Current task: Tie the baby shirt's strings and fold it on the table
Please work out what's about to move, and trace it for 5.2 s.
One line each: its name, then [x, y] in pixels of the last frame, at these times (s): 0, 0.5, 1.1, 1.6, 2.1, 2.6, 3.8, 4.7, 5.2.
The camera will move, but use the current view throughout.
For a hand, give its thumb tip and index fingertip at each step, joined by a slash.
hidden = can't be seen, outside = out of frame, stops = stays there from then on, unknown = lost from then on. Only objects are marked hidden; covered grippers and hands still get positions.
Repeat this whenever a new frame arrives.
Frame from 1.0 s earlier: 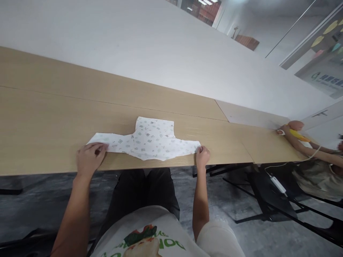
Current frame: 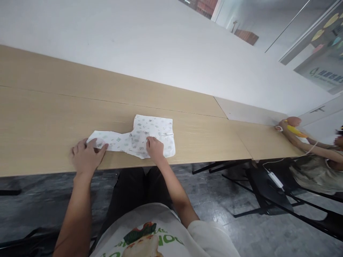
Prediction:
left hand: [105, 144]/[95, 139] [105, 145]/[96, 139] [105, 144]/[96, 140] [106, 144]/[96, 140] [105, 144]/[96, 140] [105, 141]/[101, 136] [143, 148]/[146, 141] [133, 151]/[134, 147] [131, 149]/[134, 148]
right hand: [149, 141]/[146, 139] [147, 142]/[145, 139] [145, 145]/[141, 140] [153, 141]/[151, 137] [174, 140]/[170, 137] [170, 142]/[168, 140] [156, 134]/[154, 134] [160, 137]/[160, 133] [161, 138]/[159, 133]

